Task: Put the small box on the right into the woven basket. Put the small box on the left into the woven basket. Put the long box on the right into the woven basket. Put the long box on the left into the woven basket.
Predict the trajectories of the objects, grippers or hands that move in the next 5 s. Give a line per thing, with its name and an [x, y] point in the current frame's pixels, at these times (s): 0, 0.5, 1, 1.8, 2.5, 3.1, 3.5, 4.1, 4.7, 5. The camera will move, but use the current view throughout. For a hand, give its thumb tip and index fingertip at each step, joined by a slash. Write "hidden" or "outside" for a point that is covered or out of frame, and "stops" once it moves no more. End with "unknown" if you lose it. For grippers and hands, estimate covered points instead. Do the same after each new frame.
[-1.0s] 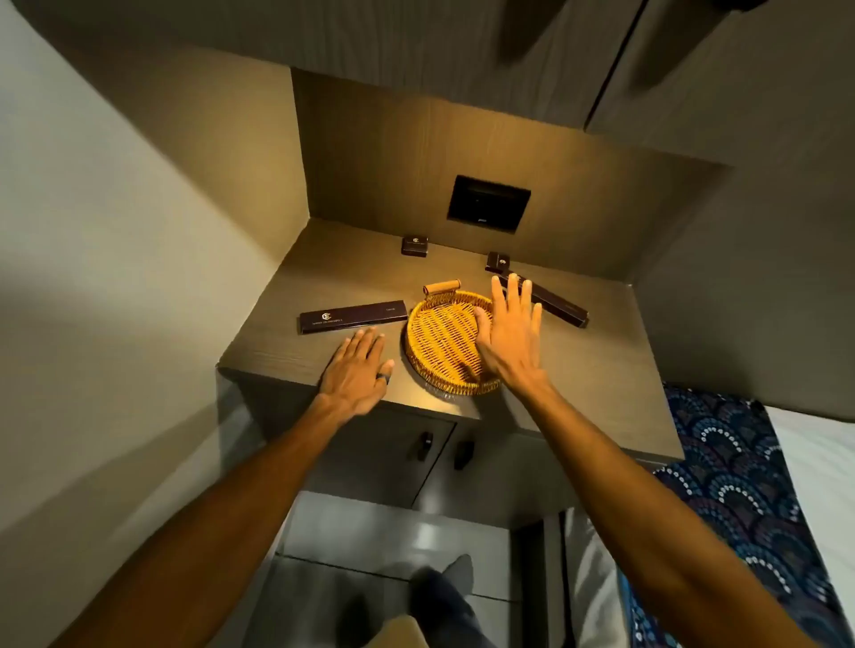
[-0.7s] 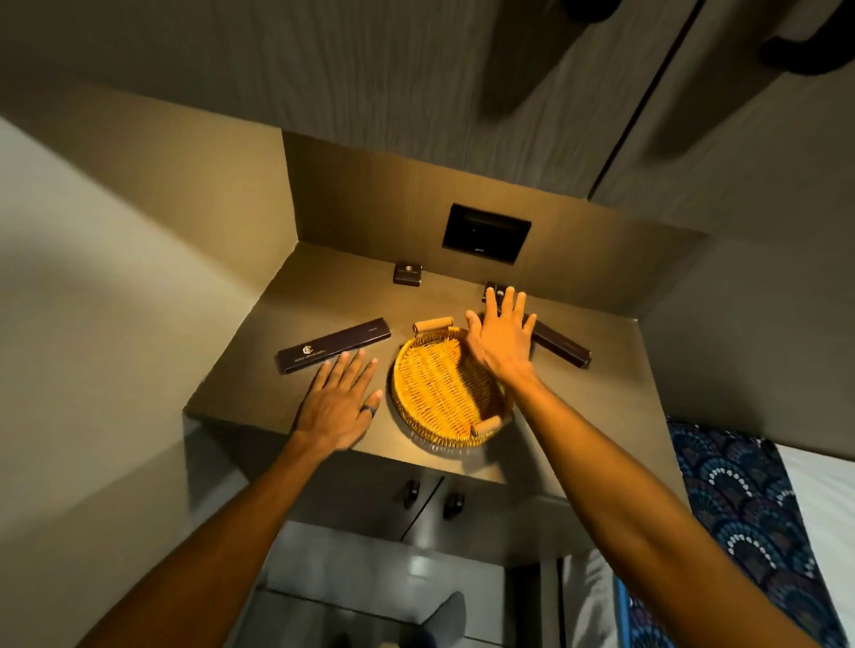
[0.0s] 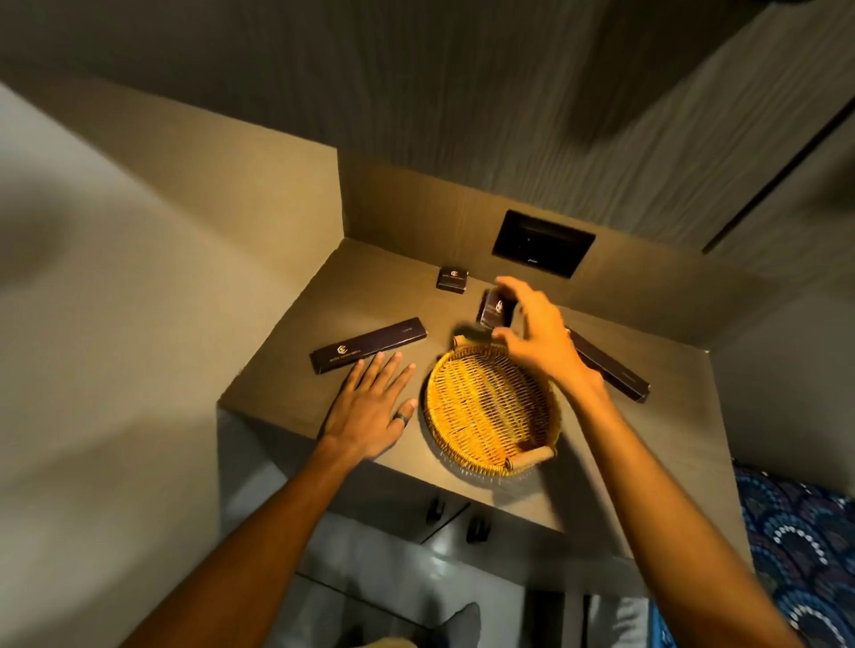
small square brown box: [496, 310] [459, 410] stops
small square brown box: [452, 279] [452, 279] [463, 315] [486, 386] [488, 398] stops
long brown box: [605, 365] [605, 365] [605, 365] [605, 365] [605, 365] [567, 373] [520, 431] [526, 437] stops
long brown box: [367, 345] [367, 345] [367, 345] [367, 345] [367, 345] [367, 345] [367, 345] [363, 339] [483, 353] [482, 362]
right hand: [495, 336]/[498, 284] [475, 435]/[445, 373] [429, 290]/[452, 267] [505, 402]/[471, 372] [543, 355]/[559, 320] [617, 395]/[592, 363] [572, 432]/[551, 379] [381, 348]/[375, 322] [516, 359]/[505, 328] [516, 364]/[499, 335]

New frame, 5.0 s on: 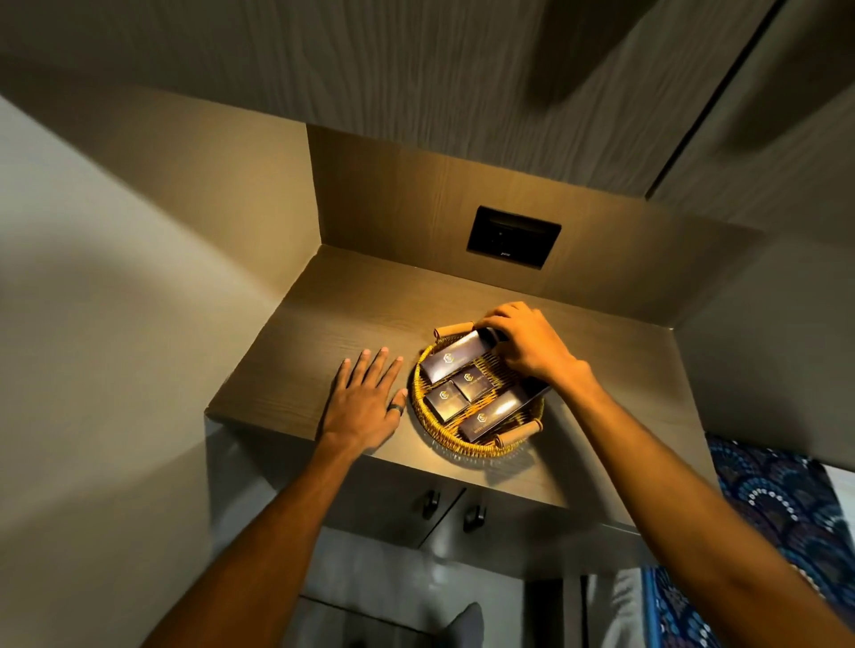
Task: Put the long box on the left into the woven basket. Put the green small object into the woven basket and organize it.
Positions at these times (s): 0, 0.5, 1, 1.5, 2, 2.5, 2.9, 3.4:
small green bottle: [522, 340] [522, 340] [525, 336] [507, 365] [514, 397] stops
round woven basket: [477, 394] [477, 394] [477, 394] [477, 394] [477, 394] [477, 394] [490, 417] [510, 395]
left hand: [401, 389]/[396, 352] [402, 390]/[396, 354] [402, 390]/[397, 355] [402, 391]/[397, 356] [403, 388]/[398, 352] [443, 366]/[447, 334] [431, 380]/[454, 329] [453, 378]/[451, 323]
right hand: [497, 351]/[479, 324] [530, 318]/[536, 278] [538, 346]/[528, 329] [517, 375]/[501, 357] [500, 351]/[498, 321] [485, 467]/[527, 442] [535, 459]/[571, 418] [573, 413]/[591, 364]

